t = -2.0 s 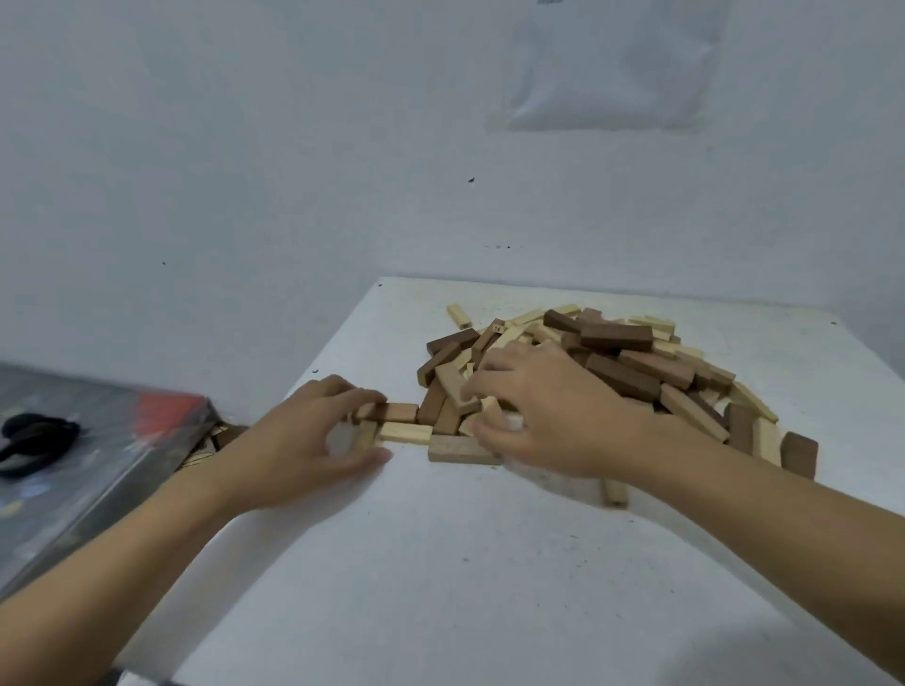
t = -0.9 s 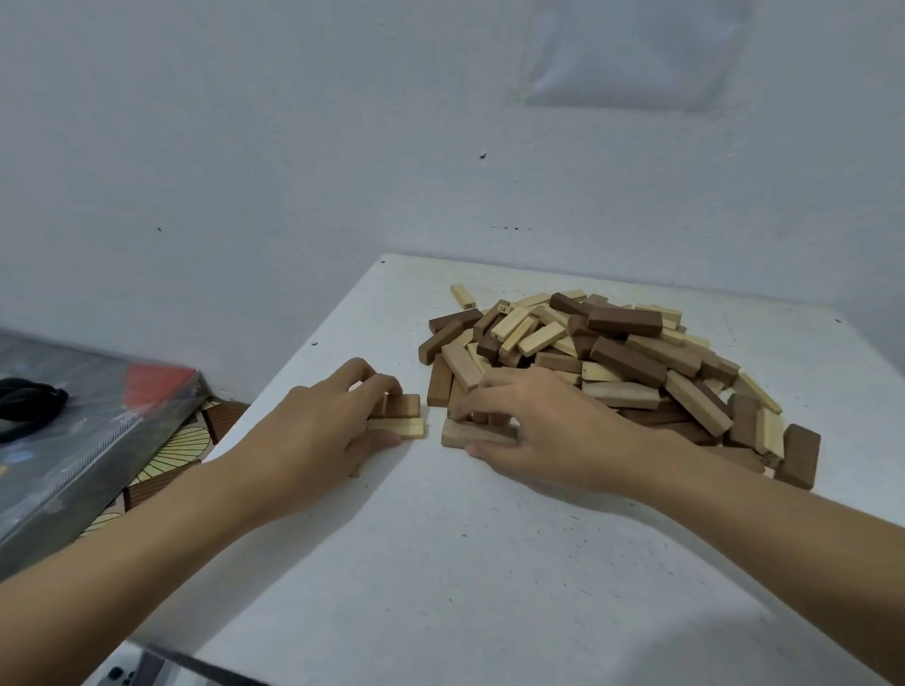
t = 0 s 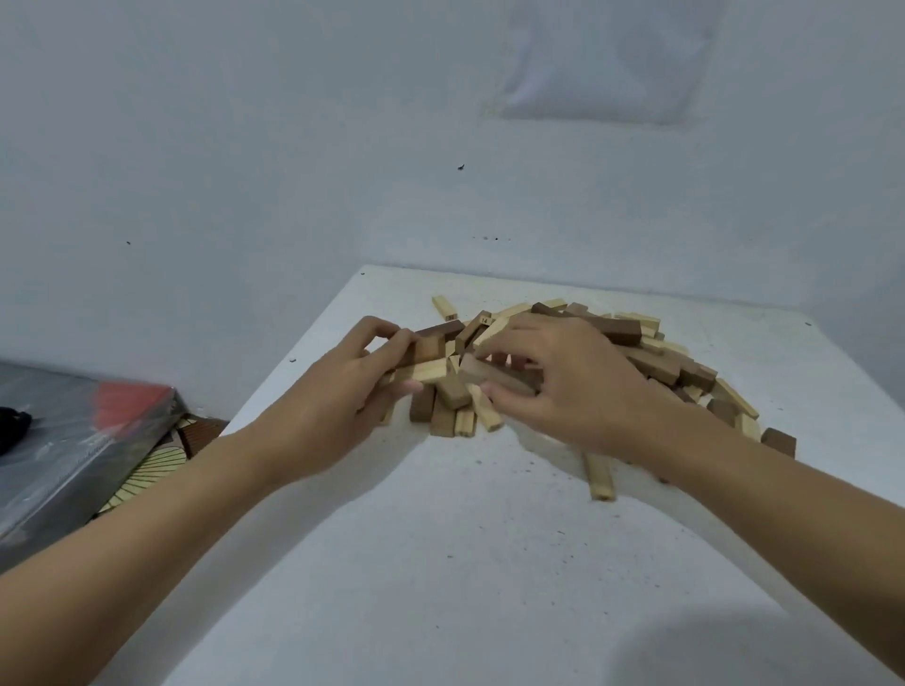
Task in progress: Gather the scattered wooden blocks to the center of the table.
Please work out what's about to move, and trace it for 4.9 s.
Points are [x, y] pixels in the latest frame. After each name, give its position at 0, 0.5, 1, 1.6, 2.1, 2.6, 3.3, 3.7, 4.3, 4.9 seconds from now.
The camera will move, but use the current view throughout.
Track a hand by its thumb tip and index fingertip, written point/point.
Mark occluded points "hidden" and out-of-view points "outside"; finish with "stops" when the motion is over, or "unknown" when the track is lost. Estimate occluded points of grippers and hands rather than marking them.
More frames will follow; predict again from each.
pile of light and dark wooden blocks: [629, 361] [629, 361] [602, 360] [608, 365] [586, 358] [576, 345] [565, 342] [571, 348] stops
handful of brown and light wooden blocks: [420, 362] [467, 328] hidden hidden hidden hidden hidden hidden hidden hidden
grey-brown wooden block: [495, 376] [528, 319] stops
light wooden block: [600, 477] [600, 477] [600, 477] [593, 466] [576, 446] [572, 427] [570, 418] stops
left hand: [415, 380]/[414, 363] [471, 333]/[449, 347] [474, 422]/[458, 300] [520, 446]/[501, 307] [545, 431]/[509, 298] [549, 402]/[514, 286] [532, 323]/[528, 275] [555, 251]/[560, 260] [621, 291]/[622, 293] [622, 266]/[616, 275]
right hand: [483, 381]/[473, 357] [523, 303]/[534, 323] [653, 442]/[689, 332] [608, 486]/[694, 334] [586, 450]/[668, 320] [584, 427]/[660, 306] [620, 348]/[663, 289] [675, 272]/[661, 277] [639, 303]/[620, 288] [664, 295]/[644, 294]

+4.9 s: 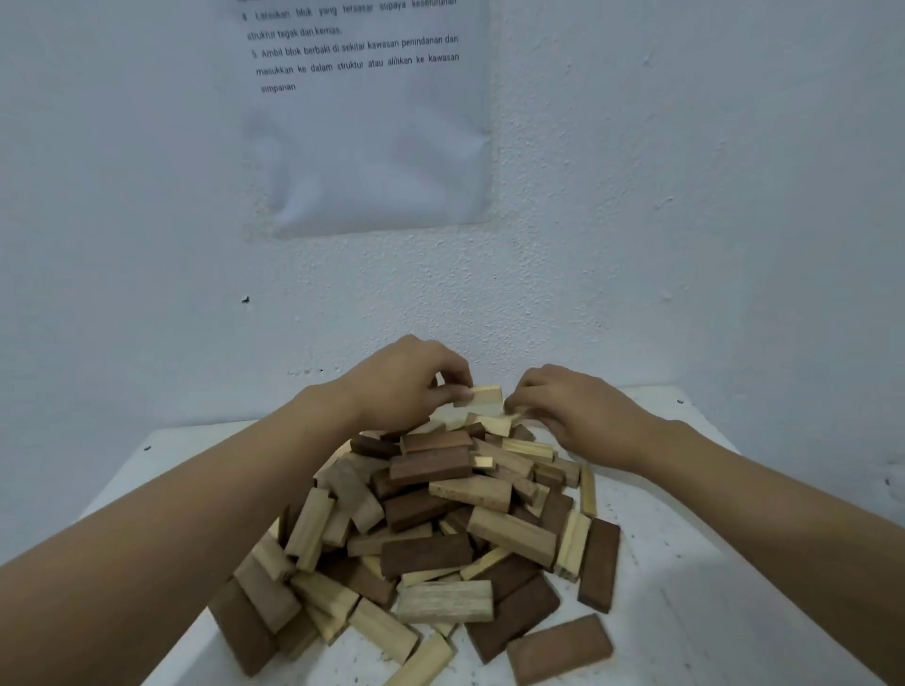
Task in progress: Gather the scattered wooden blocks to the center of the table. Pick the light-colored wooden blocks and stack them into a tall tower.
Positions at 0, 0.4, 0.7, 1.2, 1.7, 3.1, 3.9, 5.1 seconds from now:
light wooden block: [481, 396] [465, 434] [399, 668] outside outside outside outside outside
light wooden block: [535, 415] [546, 419] [531, 487] outside outside outside outside outside
light wooden block: [421, 662] [421, 662] [421, 662] [421, 662] [421, 662] outside outside outside
light wooden block: [383, 629] [383, 629] [383, 629] [383, 629] [383, 629] [383, 629] [383, 629] [419, 680]
light wooden block: [324, 594] [324, 594] [324, 594] [324, 594] [324, 594] [324, 594] [324, 594] outside
left hand: [467, 389]/[466, 398] [454, 417]/[449, 435] [396, 571]/[385, 608] outside outside outside outside [328, 651]/[335, 642]
right hand: [527, 407]/[506, 407] [569, 413]/[540, 409] [562, 488]/[540, 475] outside outside outside outside outside

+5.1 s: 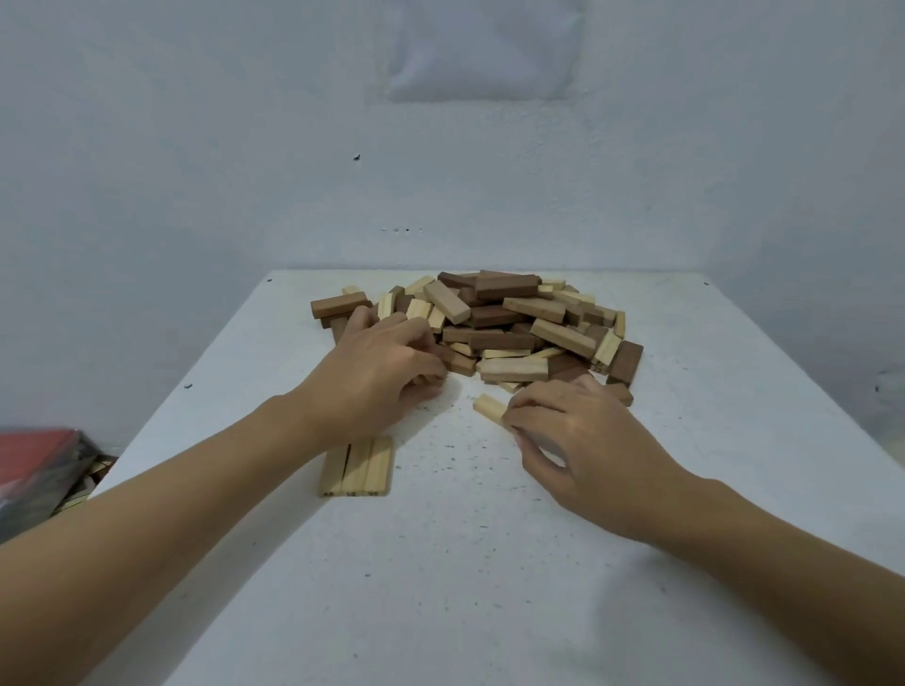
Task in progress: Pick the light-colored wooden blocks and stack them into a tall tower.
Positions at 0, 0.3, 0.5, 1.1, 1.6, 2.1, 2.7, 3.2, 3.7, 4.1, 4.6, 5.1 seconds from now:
light wooden block: [493, 410] [519, 429] [526, 432] [526, 430] [524, 444] [531, 466] [521, 472] [520, 469] [521, 473] [475, 475] [357, 474] [354, 476]
light wooden block: [472, 400] [485, 410] [509, 449] [511, 444] [506, 450] [514, 453] [514, 453] [519, 450] [521, 455] [474, 455] [358, 453] [356, 457]
light wooden block: [426, 379] [426, 379] [426, 379] [428, 392] [493, 459] [507, 438] [515, 436] [516, 433] [517, 438] [479, 436] [363, 433] [355, 440]
left hand: [432, 390]/[437, 384] [482, 419]/[491, 405] [520, 482]/[516, 477] [428, 394]/[422, 396] [487, 488]/[494, 484] [531, 505]/[504, 463] [495, 487]/[504, 468] [500, 479]/[509, 453] [511, 481]/[508, 462] [474, 494]/[480, 447] [349, 490]/[368, 444] [342, 505]/[366, 449]
right hand: [519, 437]/[504, 434] [542, 447]/[519, 444] [548, 445]/[526, 445] [544, 450]/[515, 445] [541, 460]/[522, 450] [521, 484]/[529, 454] [527, 474]/[515, 415] [539, 467]/[554, 436] [534, 473]/[517, 398] [499, 485]/[484, 429] [376, 478]/[370, 427] [369, 490]/[367, 437]

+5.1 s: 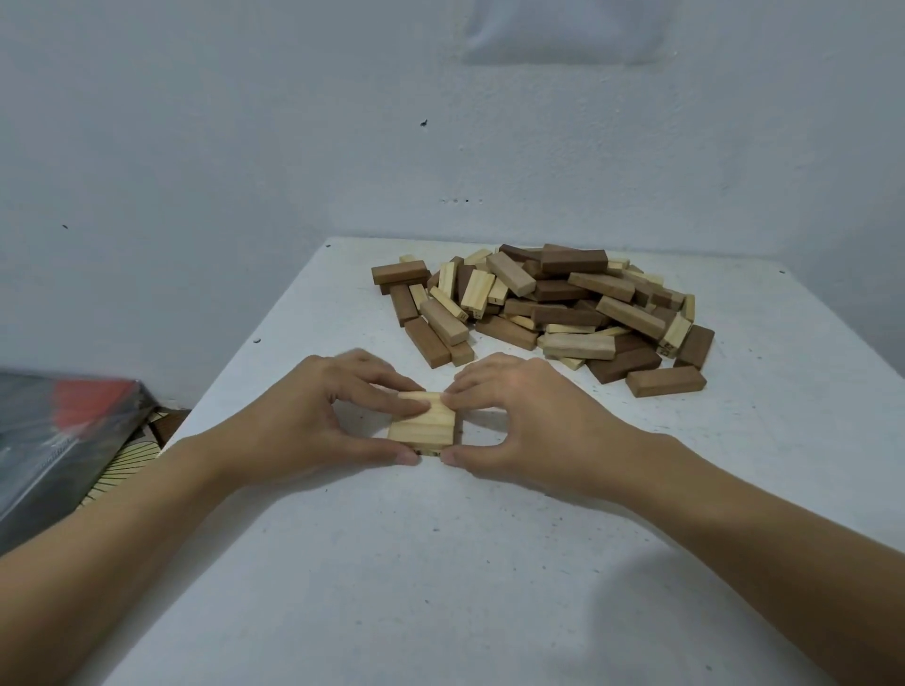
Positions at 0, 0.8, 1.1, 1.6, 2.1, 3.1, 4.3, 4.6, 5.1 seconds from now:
light wooden block: [421, 436] [481, 425] stops
light wooden block: [424, 417] [481, 407] stops
light wooden block: [424, 400] [480, 390] stops
light wooden block: [448, 303] [448, 303] [448, 303] [448, 303] [448, 303] [448, 303] [559, 337] [607, 450] [599, 452]
light wooden block: [478, 291] [478, 291] [478, 291] [478, 291] [478, 291] [478, 291] [627, 376] [650, 441] [629, 438]
left hand: [410, 461]/[433, 410] [479, 454]/[483, 357] [469, 453]/[452, 359] [460, 442]/[455, 376] [452, 431]/[448, 387] [445, 304]/[443, 284] [570, 308]/[569, 321] [620, 410]/[611, 419] [557, 337]/[548, 344]
right hand: [437, 450]/[432, 400] [497, 442]/[482, 382] [500, 454]/[509, 369] [505, 431]/[504, 369] [505, 432]/[502, 371] [493, 309]/[479, 298] [632, 370]/[627, 344] [654, 432]/[653, 412] [631, 436]/[611, 409]

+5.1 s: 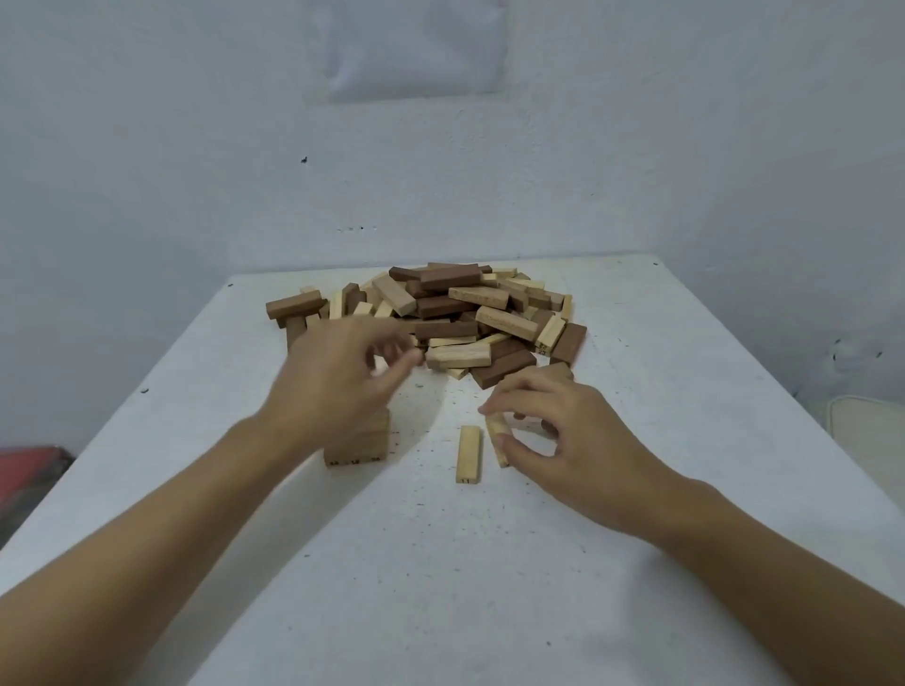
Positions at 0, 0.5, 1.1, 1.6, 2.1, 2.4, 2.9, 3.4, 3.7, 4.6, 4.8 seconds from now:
light wooden block: [468, 454] [465, 455] [504, 460] [496, 463] [495, 464] [496, 462] [497, 460] [434, 427] [354, 410] [350, 423] [350, 423]
light wooden block: [499, 437] [501, 455] [525, 459] [516, 459] [514, 452] [516, 455] [517, 456] [457, 424] [378, 407] [376, 421] [376, 421]
light wooden block: [359, 311] [361, 311] [472, 441] [476, 465] [474, 462] [476, 462] [477, 462] [410, 427] [330, 410] [329, 425] [329, 425]
left hand: [422, 351]/[417, 359] [369, 312]/[355, 313] [495, 463]/[461, 483] [501, 487]/[477, 477] [496, 491]/[476, 429] [503, 491]/[482, 436] [513, 498]/[488, 445] [436, 471]/[428, 409] [346, 447]/[357, 390] [325, 462]/[340, 383] [330, 462]/[334, 385]
right hand: [495, 436]/[476, 413] [503, 440]/[461, 437] [533, 446]/[497, 446] [519, 454]/[494, 443] [514, 493]/[497, 423] [511, 490]/[497, 432] [505, 490]/[491, 436] [446, 465]/[434, 402] [357, 445]/[357, 380] [369, 451]/[388, 379] [368, 452]/[383, 391]

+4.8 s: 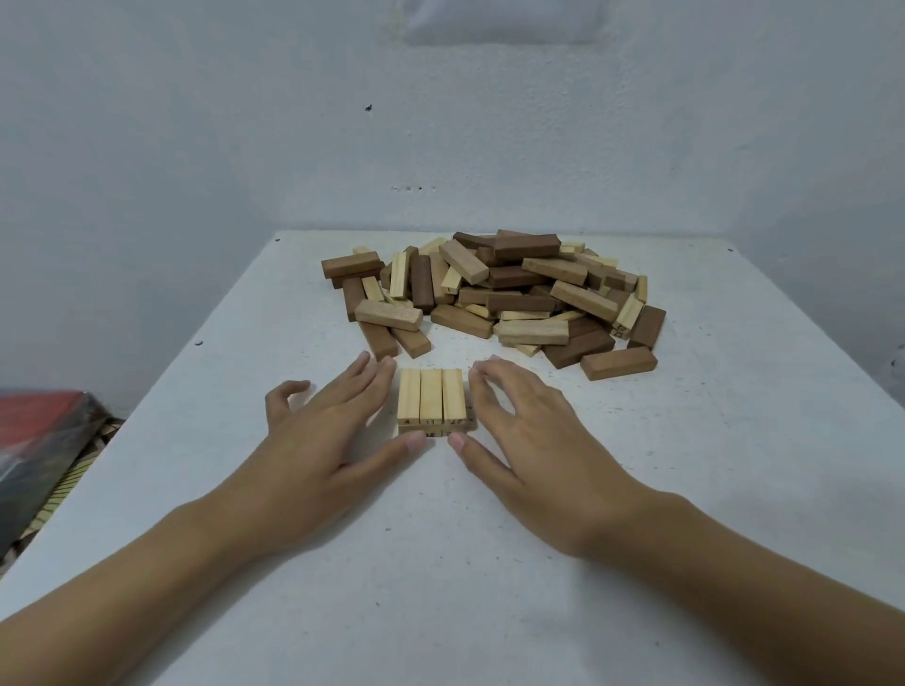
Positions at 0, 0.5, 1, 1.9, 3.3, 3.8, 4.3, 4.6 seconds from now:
light wooden block: [399, 274] [399, 274] [399, 274] [398, 265] [564, 443] stops
light wooden block: [452, 279] [452, 279] [452, 279] hidden [611, 436] stops
light wooden block: [628, 315] [628, 315] [628, 315] [628, 315] [628, 315] [628, 315] [627, 320] [612, 356]
left hand: [418, 435]/[406, 352] [418, 422]/[422, 371] [417, 421]/[428, 380] [402, 246]/[398, 239] [576, 412]/[577, 412] [577, 420]/[591, 426] stops
right hand: [451, 427]/[458, 363] [451, 410]/[450, 358] [451, 409]/[450, 362] [447, 276]/[443, 263] [591, 394]/[594, 402] [647, 332]/[635, 324] [617, 323]/[610, 308] [610, 372]/[610, 353]

